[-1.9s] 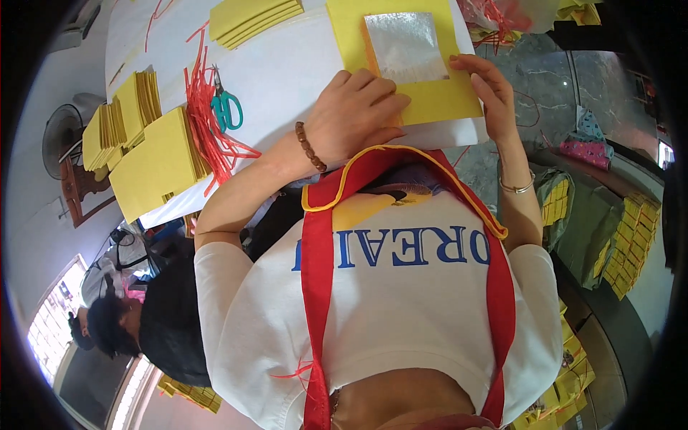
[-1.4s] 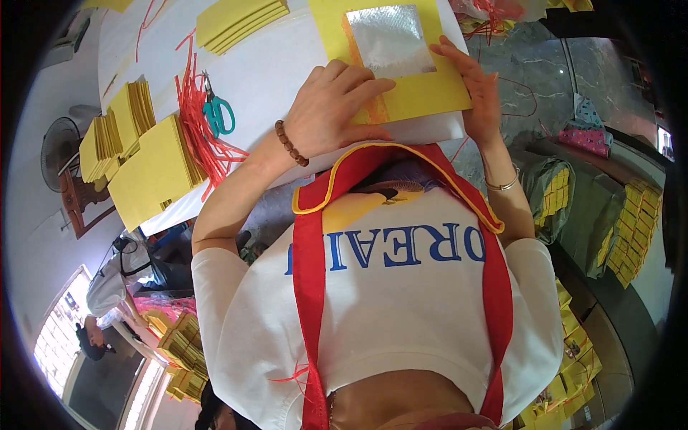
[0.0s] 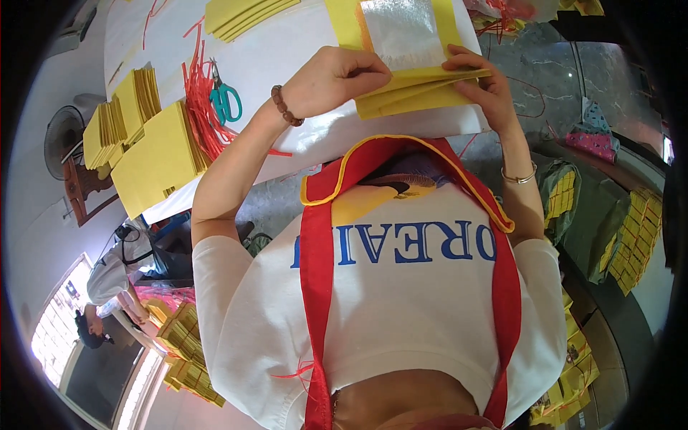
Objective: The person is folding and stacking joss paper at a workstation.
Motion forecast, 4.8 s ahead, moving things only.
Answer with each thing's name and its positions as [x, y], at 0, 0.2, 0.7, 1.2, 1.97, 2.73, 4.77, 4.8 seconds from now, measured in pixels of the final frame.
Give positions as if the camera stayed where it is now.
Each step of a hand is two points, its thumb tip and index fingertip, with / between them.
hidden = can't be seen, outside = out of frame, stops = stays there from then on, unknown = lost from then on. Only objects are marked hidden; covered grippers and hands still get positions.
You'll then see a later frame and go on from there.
yellow joss paper with silver foil: [403, 43] [402, 40] [404, 39] [404, 38] [407, 37] [411, 65] [397, 29] [396, 27]
left hand: [382, 83]/[387, 75] [390, 103]/[419, 79] [387, 120]/[414, 88] [385, 101]/[406, 85] [351, 84]/[375, 61] [359, 116]/[375, 101] [414, 82]/[422, 48] [414, 82]/[421, 48]
right hand: [457, 84]/[450, 62] [457, 78]/[448, 63] [460, 74]/[450, 61] [472, 79]/[459, 60] [462, 76]/[464, 40] [460, 104]/[456, 90] [450, 72]/[452, 45] [452, 72]/[458, 41]

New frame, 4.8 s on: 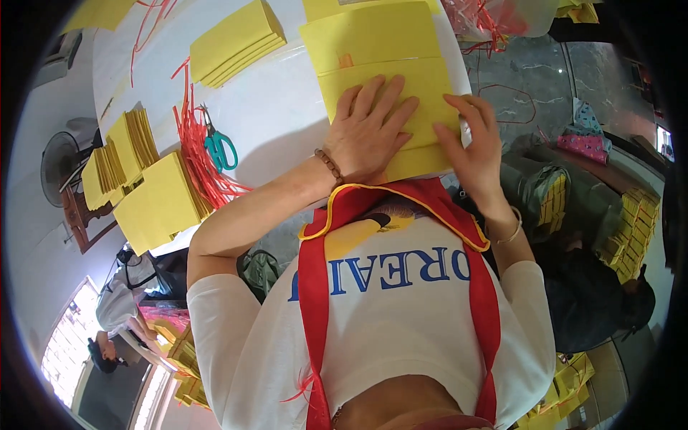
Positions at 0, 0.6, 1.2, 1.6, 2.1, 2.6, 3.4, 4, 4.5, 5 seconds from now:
yellow joss paper with silver foil: [387, 103] [385, 100] [216, 19] [231, 32] [235, 36] [232, 33] [227, 43] stops
left hand: [404, 136]/[412, 101] [410, 142]/[416, 110] [208, 41]/[209, 15] [235, 45]/[238, 25] [256, 64]/[245, 36] [246, 57]/[238, 26] [381, 173]/[390, 148] [374, 128]/[376, 125] [376, 133]/[382, 119] [345, 131]/[367, 107]
right hand: [441, 127]/[449, 94] [451, 152]/[445, 119] [499, 109]/[484, 96] [489, 114]/[477, 101] [480, 117]/[471, 105] [478, 122]/[473, 100] [462, 131]/[445, 117] [458, 133]/[447, 108] [451, 123]/[444, 108] [458, 124]/[458, 96]

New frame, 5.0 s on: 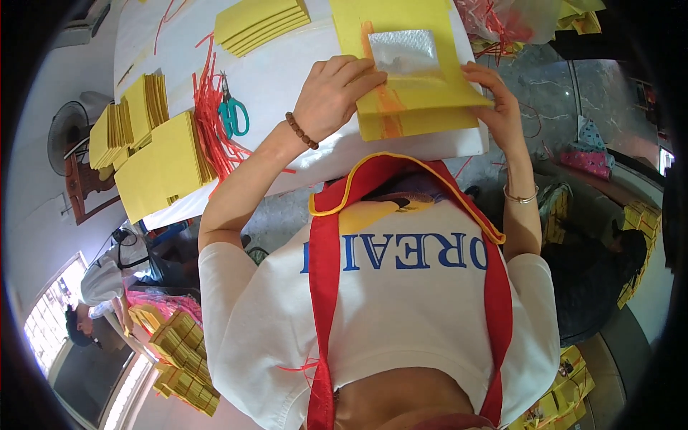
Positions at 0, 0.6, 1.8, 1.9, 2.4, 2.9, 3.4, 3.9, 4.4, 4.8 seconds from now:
yellow joss paper with silver foil: [405, 56] [406, 84] [397, 66] [397, 68] [398, 69] [398, 68] [399, 68] [397, 64] outside [252, 1]
left hand: [359, 97]/[382, 74] [370, 122]/[378, 103] [363, 77]/[334, 40] [364, 78]/[332, 42] [341, 68]/[313, 32] [422, 95]/[427, 56] [413, 94]/[422, 56] [396, 106]/[408, 80] [246, 2]/outside [249, 18]/outside
right hand: [466, 97]/[465, 71] [462, 120]/[455, 108] [444, 83]/[445, 75] [444, 84]/[445, 76] [444, 81]/[444, 72] [443, 83]/[444, 73] [424, 141]/[426, 100] [442, 126]/[436, 88] [522, 93]/[503, 77] [498, 92]/[490, 82]

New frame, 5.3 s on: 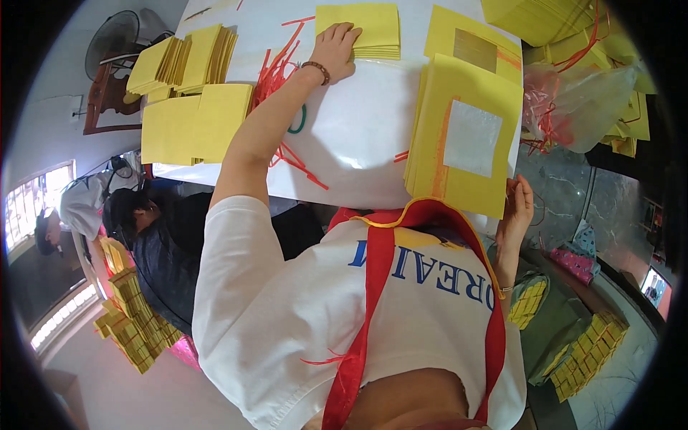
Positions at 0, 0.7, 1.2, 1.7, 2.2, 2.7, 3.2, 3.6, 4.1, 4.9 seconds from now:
left hand: [348, 54]/[358, 28] [367, 50]/[380, 29] [428, 201]/[448, 170] [436, 164]/[435, 160] [435, 164]/[434, 160] [433, 174]/[435, 170] [436, 171]/[458, 158] [423, 203]/[453, 186] [435, 186]/[454, 179] [429, 194]/[449, 183]
right hand: [521, 187]/[518, 175] [523, 186]/[523, 172] [507, 188]/[486, 176] [514, 195]/[493, 167] [485, 195]/[491, 164] [489, 187]/[488, 176] [491, 184]/[490, 167] [493, 184]/[490, 171] [503, 185]/[497, 166] [499, 183]/[493, 165]

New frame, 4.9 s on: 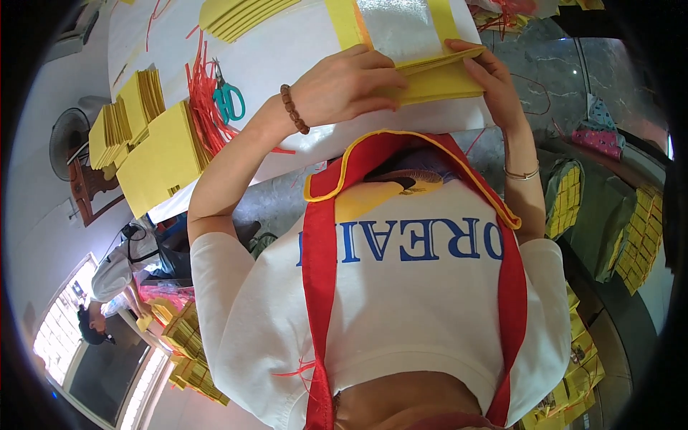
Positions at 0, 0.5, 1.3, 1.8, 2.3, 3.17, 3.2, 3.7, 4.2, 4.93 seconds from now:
yellow joss paper with silver foil: [399, 34] [399, 26] [411, 48] [416, 64] [422, 47] [413, 15] [411, 13] outside [427, 51] [410, 57]
left hand: [387, 104]/[403, 81] [383, 93]/[398, 48] [350, 84]/[375, 66] [366, 107]/[382, 87] [407, 99]/[414, 82] [337, 15]/outside [336, 15]/outside [380, 37]/outside [376, 83]/[409, 69] [364, 86]/[374, 75]
right hand: [466, 61]/[450, 45] [462, 60]/[451, 46] [462, 71]/[465, 23] [452, 94]/[444, 74] [548, 79]/[487, 53] [482, 62]/[475, 42] [481, 60]/[473, 42] [481, 40]/[470, 29] [488, 94]/[488, 65] [457, 100]/[446, 77]

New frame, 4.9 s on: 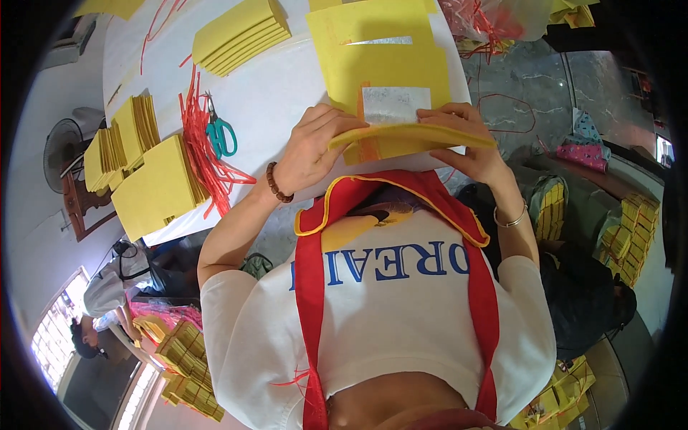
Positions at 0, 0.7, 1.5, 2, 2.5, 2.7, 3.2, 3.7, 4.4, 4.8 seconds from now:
yellow joss paper with silver foil: [393, 106] [396, 92] [388, 89] [388, 89] [387, 91] [387, 90] [390, 90] [371, 31] [240, 23] [246, 25]
left hand: [349, 137]/[359, 126] [349, 114]/[351, 100] [346, 104]/[326, 55] [348, 85]/[343, 33] [410, 148]/[420, 97] [408, 144]/[418, 95] [387, 130]/[406, 105] [346, 63]/[368, 33] [235, 37]/[222, 21] [230, 40]/[228, 50]
right hand: [437, 145]/[427, 125] [440, 113]/[462, 78] [432, 102]/[438, 82] [432, 101]/[438, 82] [433, 109]/[439, 91] [414, 162]/[414, 124] [419, 152]/[415, 119] [518, 89]/[493, 74] [255, 30]/[270, 5] [261, 33]/[273, 1]

